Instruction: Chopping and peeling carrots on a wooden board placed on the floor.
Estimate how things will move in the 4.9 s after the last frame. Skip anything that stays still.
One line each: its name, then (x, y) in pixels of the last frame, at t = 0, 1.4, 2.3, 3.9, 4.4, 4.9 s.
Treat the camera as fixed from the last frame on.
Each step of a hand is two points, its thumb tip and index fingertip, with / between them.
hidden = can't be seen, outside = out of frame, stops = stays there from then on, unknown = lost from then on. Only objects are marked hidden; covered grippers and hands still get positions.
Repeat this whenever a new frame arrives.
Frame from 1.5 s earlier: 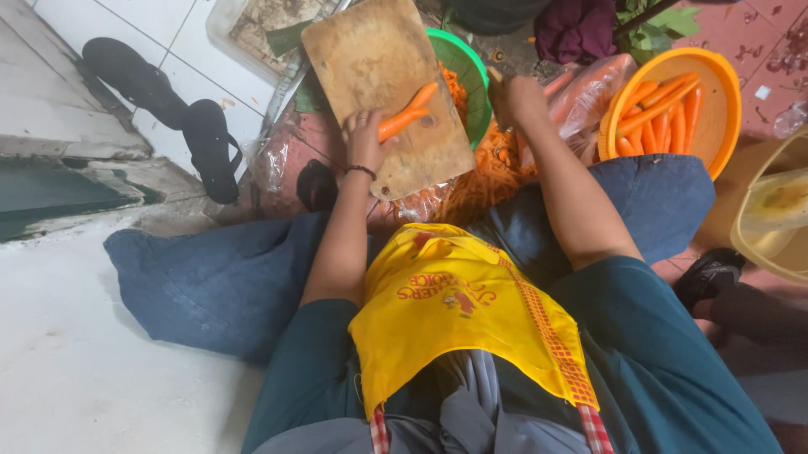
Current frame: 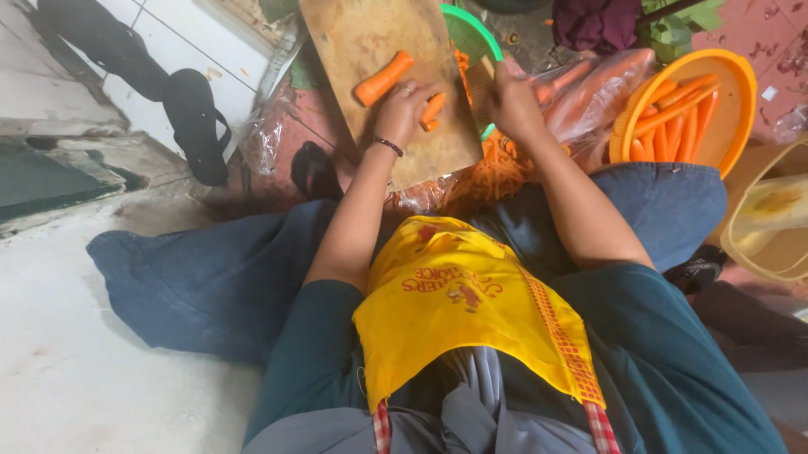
crinkle cutter with wooden handle: (486, 76) (445, 112) (474, 98) (467, 114) stops
pink vegetable peeler: hidden hidden hidden hidden (615, 48) (541, 185)
medium carrot piece: (433, 107) (428, 117) (415, 105) (432, 114) (494, 128) (525, 181)
left hand: (418, 104)/(432, 84) (432, 123)/(425, 109) (401, 97)/(415, 62) (419, 92)/(440, 80) (476, 107)/(495, 101) (519, 152)/(529, 156)
right hand: (483, 96)/(490, 81) (446, 123)/(453, 110) (474, 106)/(486, 79) unknown

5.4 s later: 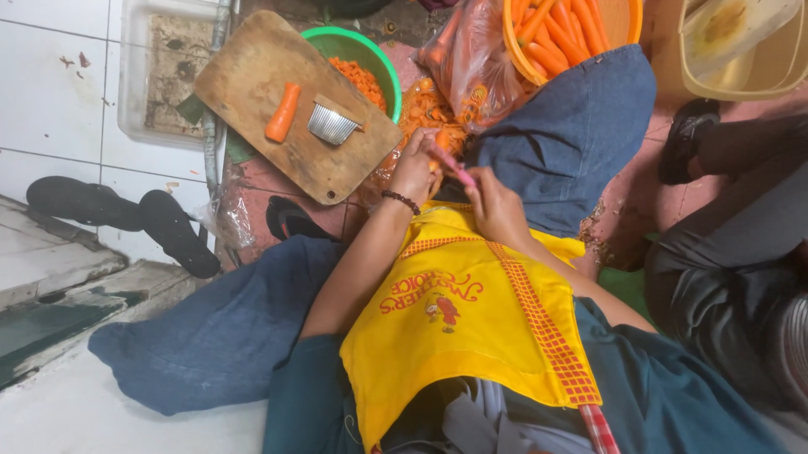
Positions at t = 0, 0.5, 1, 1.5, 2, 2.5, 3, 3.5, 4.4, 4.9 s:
pink vegetable peeler: (452, 165) (477, 154) (465, 159) (471, 160) (468, 155) (464, 154) (484, 134) (480, 143) (471, 156) (483, 157)
medium carrot piece: (436, 161) (446, 165) (443, 164) (442, 168) (367, 148) (306, 132) stops
small carrot tip piece: hidden hidden hidden hidden hidden (356, 129) (423, 119) (450, 129) (444, 132) (458, 145)
left hand: (430, 137)/(442, 134) (436, 148)/(450, 150) (437, 148)/(452, 145) (443, 152)/(450, 158) (350, 157)/(352, 149) (344, 131)/(349, 124) (424, 125)/(420, 110) (443, 131)/(448, 115) (434, 136)/(441, 127) (454, 156)/(458, 124)
right hand: (471, 187)/(474, 175) (484, 182)/(489, 172) (479, 185)/(484, 174) (481, 185)/(487, 174) (478, 181)/(485, 171) (474, 179)/(482, 169) (488, 155)/(485, 148) (486, 167)/(482, 158) (483, 178)/(487, 166) (492, 179)/(496, 166)

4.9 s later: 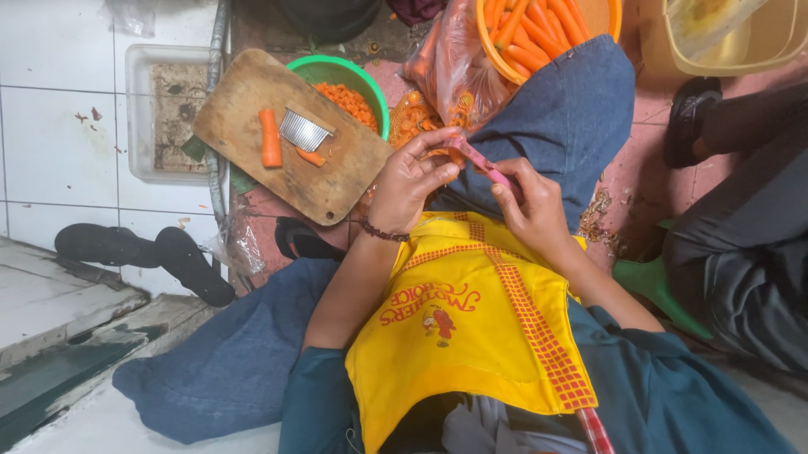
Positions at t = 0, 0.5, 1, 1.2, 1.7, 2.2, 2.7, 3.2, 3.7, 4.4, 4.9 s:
pink vegetable peeler: (481, 163) (477, 168) (500, 144) (481, 173) (500, 150) (482, 172) (485, 157) (479, 172) (496, 154) (485, 169) (502, 156)
small carrot tip piece: (456, 153) (456, 149) (466, 164) (461, 144) (469, 165) (462, 155) (468, 163) (458, 148) (461, 159) (457, 156) (465, 159)
left hand: (451, 166)/(452, 133) (459, 176)/(457, 140) (462, 180)/(468, 147) (457, 168)/(458, 133) (464, 181)/(469, 149) (464, 175)/(461, 145) (468, 176)/(468, 152) (453, 157)/(458, 142) (455, 159)/(460, 144) (452, 158)/(457, 143) (455, 164)/(461, 147)
right hand: (493, 184)/(495, 171) (492, 186)/(494, 174) (504, 175)/(504, 166) (495, 188)/(500, 178) (502, 180)/(507, 170) (494, 192)/(498, 181) (496, 185)/(504, 174) (494, 191)/(499, 182) (509, 180)/(515, 171) (497, 189)/(504, 181) (511, 180)/(517, 174)

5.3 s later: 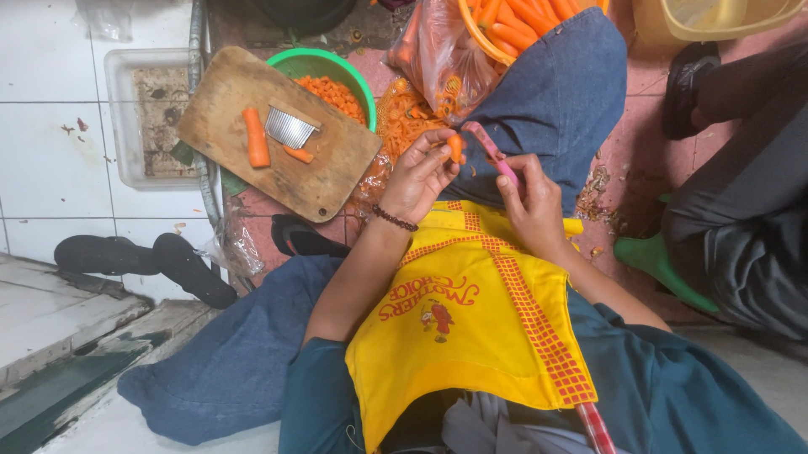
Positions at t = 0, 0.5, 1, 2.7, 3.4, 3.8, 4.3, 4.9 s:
crinkle cutter with wooden handle: (290, 127) (290, 127) (290, 127) (290, 127) (290, 127) (300, 108) (293, 108) (351, 148)
pink vegetable peeler: (491, 151) (481, 160) (478, 163) hidden hidden hidden hidden hidden
medium carrot piece: (298, 154) (298, 154) (298, 154) (298, 154) (298, 154) (298, 154) (298, 154) (316, 151)
small carrot tip piece: (454, 149) (461, 166) (460, 165) hidden (260, 191) (240, 184) stops
left hand: (444, 151)/(448, 137) (452, 160)/(455, 146) (451, 159)/(457, 148) (398, 176)/(399, 176) (296, 177)/(277, 172) (281, 170)/(269, 168) (272, 183)/(263, 180) (312, 166)/(292, 155)

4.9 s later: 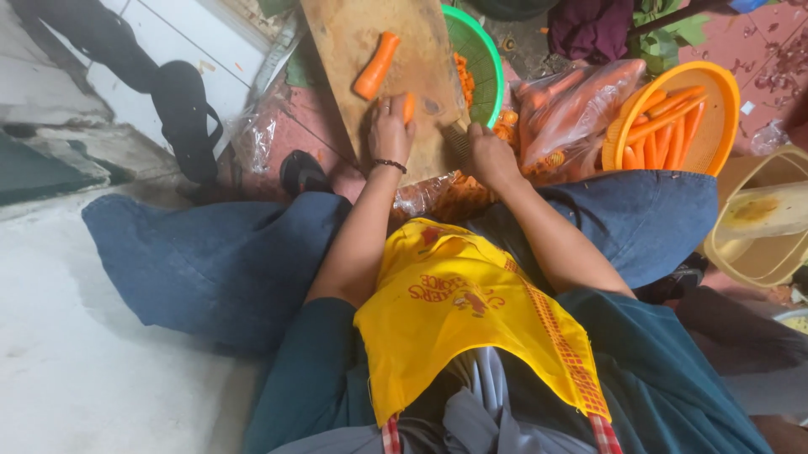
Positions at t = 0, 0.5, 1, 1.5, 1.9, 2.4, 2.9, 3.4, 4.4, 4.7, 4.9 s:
crinkle cutter with wooden handle: (457, 136) (437, 120) (432, 111) (428, 111) (436, 106) (423, 109) (462, 92) (431, 101) (436, 92) (458, 88) (446, 92)
medium carrot piece: (408, 108) (418, 123) (419, 128) (415, 125) (418, 114) (420, 113) (422, 113) (410, 112) (410, 110) (431, 113) (429, 111)
left hand: (410, 120)/(405, 97) (417, 117)/(407, 104) (418, 117)/(414, 110) (418, 119)/(415, 111) (420, 115)/(415, 105) (414, 114)/(410, 108) (426, 122)/(412, 95) (414, 118)/(403, 102) (421, 114)/(397, 95) (431, 128)/(423, 92) (427, 129)/(421, 99)
right hand: (472, 149)/(476, 133) (439, 130)/(447, 118) (435, 118)/(444, 105) (429, 122)/(435, 108) (438, 117)/(449, 105) (428, 125)/(435, 110) (458, 103)/(470, 93) (436, 112)/(445, 101) (436, 106)/(449, 94) (462, 99)/(472, 91) (453, 103)/(462, 99)

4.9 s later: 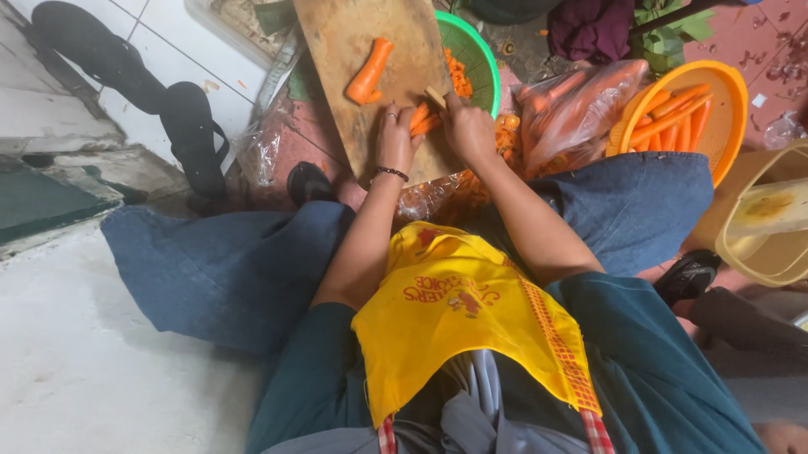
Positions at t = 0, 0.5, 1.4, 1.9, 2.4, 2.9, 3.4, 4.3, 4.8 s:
crinkle cutter with wooden handle: (437, 101) (429, 99) (412, 100) (412, 110) (410, 110) (401, 111) (404, 114) (410, 103) (403, 105)
left hand: (420, 137)/(413, 108) (420, 136)/(416, 106) (409, 133)/(409, 101) (408, 134)/(409, 114) (404, 130)/(406, 119) (399, 127)/(400, 120) (399, 130)/(399, 127) (399, 114)/(395, 111) (396, 113)/(395, 109)
right hand: (444, 111)/(452, 107) (439, 111)/(444, 103) (428, 110)/(423, 97) (425, 122)/(425, 110) (418, 124)/(423, 114) (411, 129)/(414, 114) (414, 128)/(420, 115) (414, 115)/(424, 107) (412, 114)/(417, 106)

